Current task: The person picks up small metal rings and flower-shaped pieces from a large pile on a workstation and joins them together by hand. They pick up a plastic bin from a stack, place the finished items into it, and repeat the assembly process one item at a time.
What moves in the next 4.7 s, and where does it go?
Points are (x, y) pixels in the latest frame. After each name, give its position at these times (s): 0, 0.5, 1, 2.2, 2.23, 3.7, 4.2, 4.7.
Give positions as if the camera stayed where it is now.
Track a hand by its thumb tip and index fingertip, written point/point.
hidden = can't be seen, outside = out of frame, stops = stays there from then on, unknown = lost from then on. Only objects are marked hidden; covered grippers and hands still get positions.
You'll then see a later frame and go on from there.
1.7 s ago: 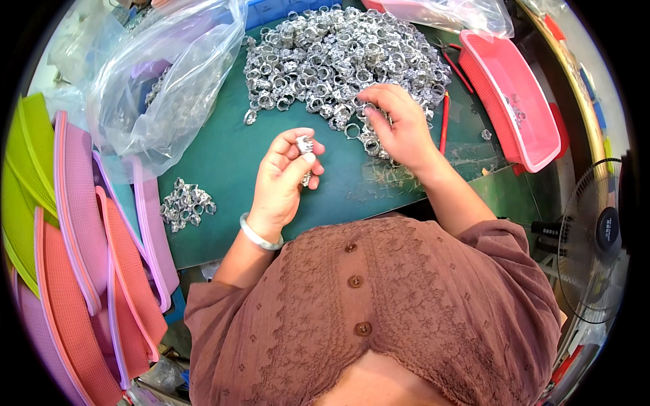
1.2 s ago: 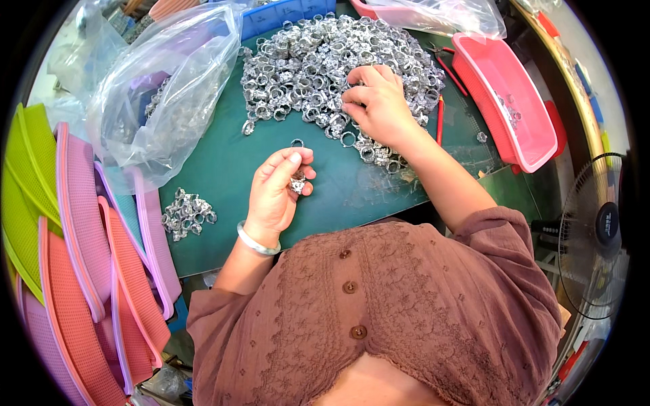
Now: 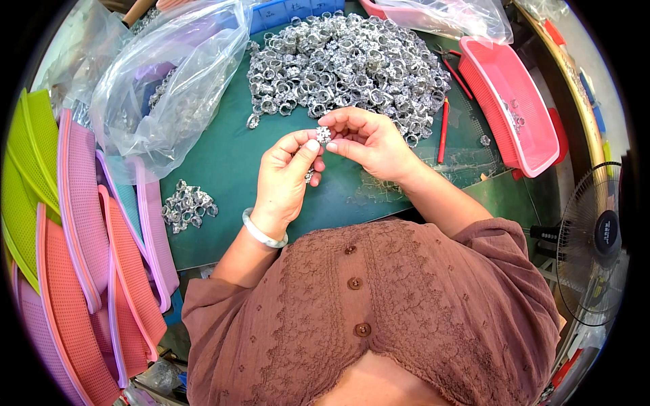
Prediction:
silver flower ring: hidden (308, 177) hidden hidden hidden (230, 160) hidden hidden
silver flower ring: (323, 134) (323, 134) (324, 135) (322, 143) (323, 142) (230, 133) (235, 129) (167, 78)
right hand: (331, 144)/(323, 124) (331, 144)/(321, 126) (331, 144)/(322, 128) (335, 150)/(324, 123) (336, 150)/(325, 122) (386, 64)/(378, 54) (295, 110)/(286, 100) (262, 117)/(254, 110)

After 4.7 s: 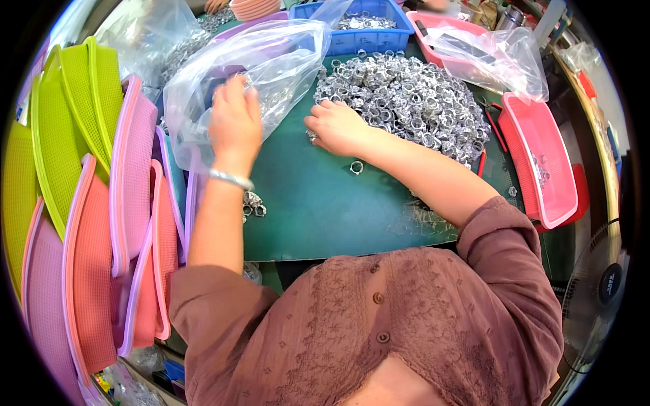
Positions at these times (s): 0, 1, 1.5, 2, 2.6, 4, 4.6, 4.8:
silver flower ring: hidden (358, 162) (355, 167) (354, 168) (356, 166) (366, 177) (352, 183) (328, 188)
left hand: (256, 97)/(247, 87) (357, 177)/(352, 169) (354, 180)/(352, 175) unknown
right hand: (321, 138)/(315, 130) (355, 159)/(352, 155) (355, 166)/(349, 161) (355, 166)/(350, 163) (360, 169)/(355, 164) unknown

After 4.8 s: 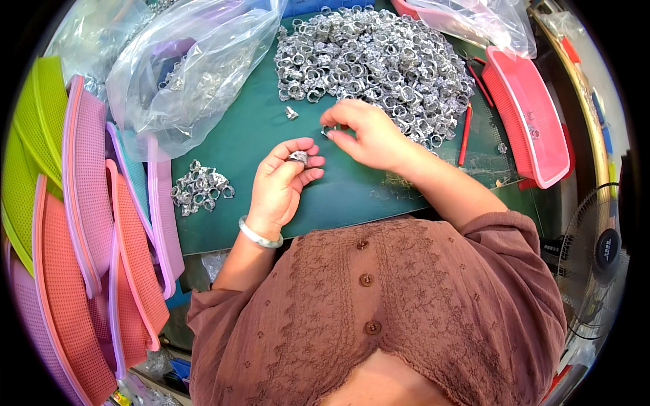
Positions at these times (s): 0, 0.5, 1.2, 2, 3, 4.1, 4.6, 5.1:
silver flower ring: (299, 157) (284, 173) (293, 161) (299, 161) (299, 162) hidden hidden (312, 175)
silver flower ring: (291, 113) (284, 118) (318, 138) (327, 140) (328, 140) (329, 141) (327, 144) (315, 150)
left hand: (302, 159)/(309, 141) (282, 156)/(288, 141) (319, 148)/(315, 127) (327, 153)/(321, 130) (327, 153)/(323, 132) (323, 151)/(326, 146) (318, 150)/(322, 141) (313, 149)/(321, 139)
right hand: (334, 134)/(325, 122) (301, 121)/(292, 115) (329, 143)/(323, 142) (336, 146)/(324, 141) (337, 147)/(324, 144) (335, 153)/(333, 128) (340, 153)/(331, 124) (341, 152)/(331, 127)

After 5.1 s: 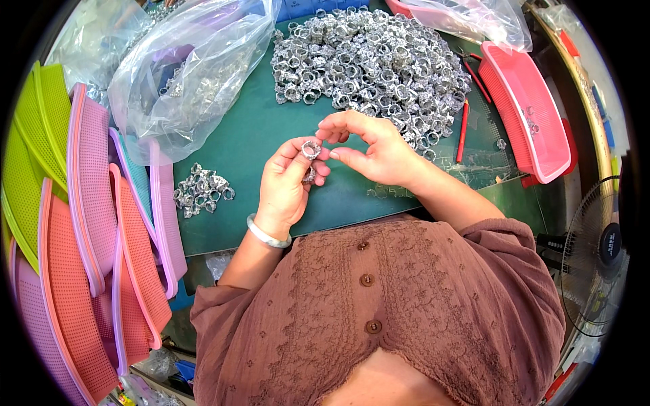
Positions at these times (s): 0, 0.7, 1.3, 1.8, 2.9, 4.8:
clear plastic bag of rings: (188, 78) (188, 78) (189, 68) (186, 56) (182, 56) (181, 64)
silver flower ring: hidden (323, 131) (324, 132) (325, 132) (247, 66) (341, 131)
left hand: (309, 150)/(317, 140) (182, 62)/(172, 50) (202, 88)/(187, 66) (172, 62)/(173, 68) (164, 17)/(143, 17) (339, 142)/(341, 120)
right hand: (336, 152)/(325, 127) (345, 131)/(333, 127) (334, 133)/(333, 133) (333, 132)/(332, 126) (255, 63)/(256, 56) (349, 142)/(339, 134)

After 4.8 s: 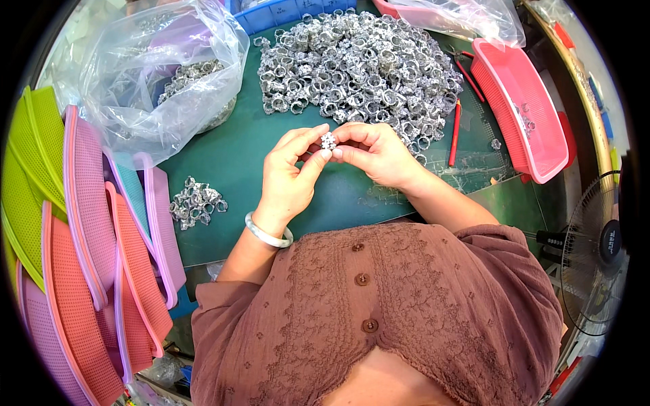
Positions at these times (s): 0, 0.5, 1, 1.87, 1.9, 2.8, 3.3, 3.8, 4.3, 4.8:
left hand: (326, 153)/(328, 130) (327, 154)/(329, 130) (327, 155)/(329, 132) (326, 157)/(329, 133) (326, 157)/(329, 133) (327, 160)/(317, 125) (311, 151)/(318, 142) (323, 149)/(323, 138) (322, 150)/(322, 140) (323, 152)/(324, 149)

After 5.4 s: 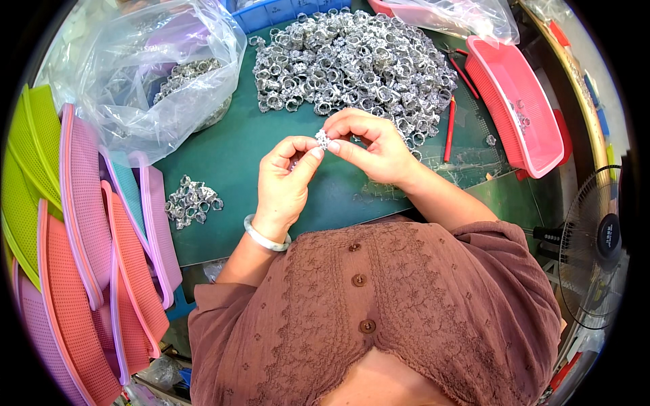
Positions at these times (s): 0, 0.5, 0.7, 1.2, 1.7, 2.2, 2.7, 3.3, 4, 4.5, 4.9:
silver flower ring: (323, 139) (323, 144) (321, 144) (307, 167) (307, 155) (305, 155) (305, 158) (305, 158) (305, 162) stops
left hand: (318, 151)/(319, 146) (324, 153)/(322, 135) (324, 155)/(320, 134) (308, 148)/(318, 148) (330, 148)/(331, 136) (335, 155)/(327, 139) (333, 157)/(325, 135) (331, 158)/(325, 135) (332, 163)/(322, 137) (332, 157)/(329, 150) (333, 158)/(330, 149)
right hand: (334, 150)/(331, 140) (337, 152)/(330, 123) (354, 131)/(347, 114) (363, 114)/(355, 110) (343, 143)/(338, 136) (340, 154)/(333, 144) (341, 154)/(334, 142) (342, 151)/(330, 135) (338, 154)/(329, 130) (340, 157)/(330, 125) (341, 156)/(330, 123)

